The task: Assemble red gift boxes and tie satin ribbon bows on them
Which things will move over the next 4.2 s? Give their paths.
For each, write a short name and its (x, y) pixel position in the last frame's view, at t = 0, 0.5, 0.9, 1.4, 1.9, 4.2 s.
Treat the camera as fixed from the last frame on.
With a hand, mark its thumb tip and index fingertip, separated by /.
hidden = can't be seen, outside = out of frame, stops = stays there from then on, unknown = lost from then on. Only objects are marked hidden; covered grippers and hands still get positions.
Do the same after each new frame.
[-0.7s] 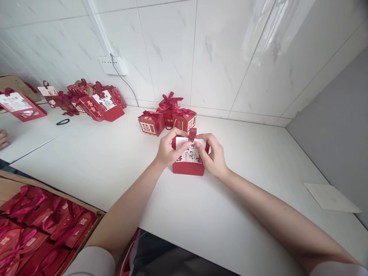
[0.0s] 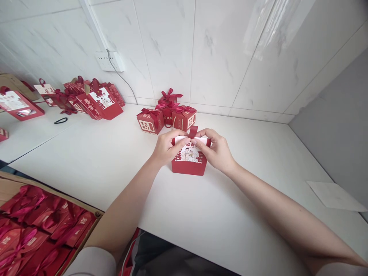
red gift box with white cartoon couple panel: (190, 156) (189, 158) (180, 155) (189, 153) (191, 154) (191, 139)
left hand: (190, 141)/(189, 139) (189, 142)/(189, 141) (176, 132)/(186, 127) (189, 144)/(190, 139) (193, 143)/(191, 142) unknown
right hand: (193, 140)/(195, 140) (193, 141)/(194, 143) (199, 151)/(190, 146) (199, 141)/(191, 140) (200, 135)/(191, 132) (198, 143)/(195, 135)

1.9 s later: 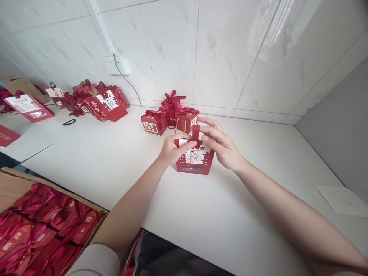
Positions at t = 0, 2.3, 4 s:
red gift box with white cartoon couple panel: (195, 155) (194, 140) (194, 140)
right hand: (203, 137)/(195, 133) (201, 145)/(199, 136) (203, 145)/(200, 136)

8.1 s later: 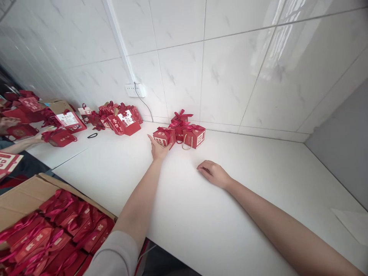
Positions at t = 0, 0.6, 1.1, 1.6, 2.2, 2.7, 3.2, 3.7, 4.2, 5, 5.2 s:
red double-happiness gift box with satin bow: (164, 137) (180, 165) (192, 169) (197, 162) (194, 162) (194, 162) (200, 160) (195, 162) (195, 166) (199, 163) (194, 165)
left hand: (172, 144)/(148, 136) (176, 175)/(166, 156) (187, 157)/(188, 157) (193, 176)/(192, 150) (192, 169)/(189, 144) (189, 167)/(191, 152) (182, 149)/(184, 157) (182, 148)/(180, 156) (189, 167)/(188, 157) (182, 175)/(186, 160) (188, 180)/(193, 161)
right hand: (200, 169)/(198, 172) (206, 160)/(203, 155) (217, 153)/(207, 166) (216, 152)/(203, 151) (207, 160)/(206, 148) (209, 153)/(205, 150) (218, 151)/(206, 152) (213, 157)/(211, 151) (210, 160)/(205, 153) (215, 153)/(205, 154) (211, 153)/(203, 155)

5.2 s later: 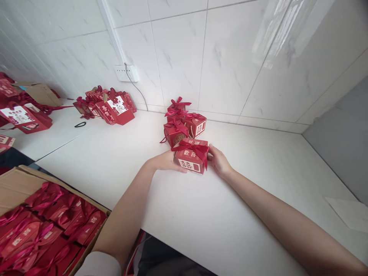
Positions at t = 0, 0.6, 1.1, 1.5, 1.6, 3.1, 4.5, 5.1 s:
red double-happiness gift box with satin bow: (192, 156) (189, 146) (189, 145) (199, 151) (199, 151) (192, 148) (189, 147) (190, 145)
left hand: (185, 171)/(190, 152) (178, 138)/(185, 141) (172, 135)/(185, 137) (186, 142)/(189, 141) (195, 154)/(191, 136) (194, 158)/(197, 145) (186, 148)/(192, 143) (191, 155)/(183, 138)
right hand: (210, 143)/(201, 146) (199, 157)/(198, 141) (206, 150)/(198, 144) (204, 151)/(199, 143) (202, 151)/(201, 141) (205, 151)/(205, 135) (198, 165)/(206, 138) (198, 163)/(206, 138)

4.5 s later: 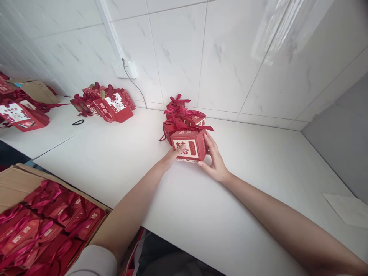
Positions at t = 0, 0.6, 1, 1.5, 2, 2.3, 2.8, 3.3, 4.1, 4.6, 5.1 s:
red double-happiness gift box with satin bow: (189, 145) (189, 143) (189, 141) (190, 142) (191, 142) (190, 143) (190, 143) (191, 143) (190, 150) (186, 157) (186, 156)
left hand: (185, 146)/(191, 141) (191, 153)/(182, 135) (178, 135)/(196, 146) (178, 136)/(196, 149) (176, 134)/(197, 148) (177, 135)/(198, 150) (178, 135)/(196, 152) (179, 135)/(196, 151) (183, 155)/(186, 142) (183, 160)/(182, 148) (184, 162)/(188, 134)
right hand: (197, 162)/(206, 135) (197, 160)/(206, 136) (197, 158)/(205, 135) (198, 157)/(206, 134) (199, 156)/(209, 133) (198, 156)/(207, 134) (198, 157)/(203, 137) (198, 156)/(203, 138) (210, 160)/(209, 135) (190, 176)/(191, 156) (199, 160)/(196, 159)

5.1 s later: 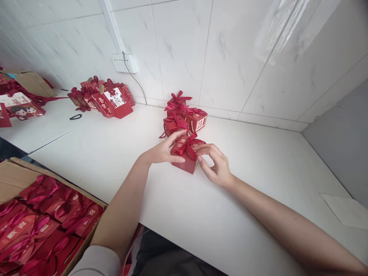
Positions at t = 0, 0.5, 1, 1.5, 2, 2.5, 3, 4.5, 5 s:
red double-happiness gift box with satin bow: (186, 154) (187, 163) (187, 165) (187, 165) (183, 163) (182, 163) (184, 163) (185, 171) (186, 172)
left hand: (185, 160)/(189, 132) (176, 158)/(192, 143) (178, 154)/(179, 152) (182, 153)/(174, 157) (184, 147)/(183, 154) (183, 146)/(187, 151) (184, 162)/(172, 156) (168, 167)/(167, 189) (169, 169)/(169, 184)
right hand: (200, 158)/(197, 158) (200, 161)/(199, 163) (197, 174)/(196, 174) (194, 180)/(192, 174) (192, 178)/(190, 178) (185, 177)/(181, 171) (194, 155)/(194, 155) (198, 171)/(202, 164) (198, 165)/(206, 172)

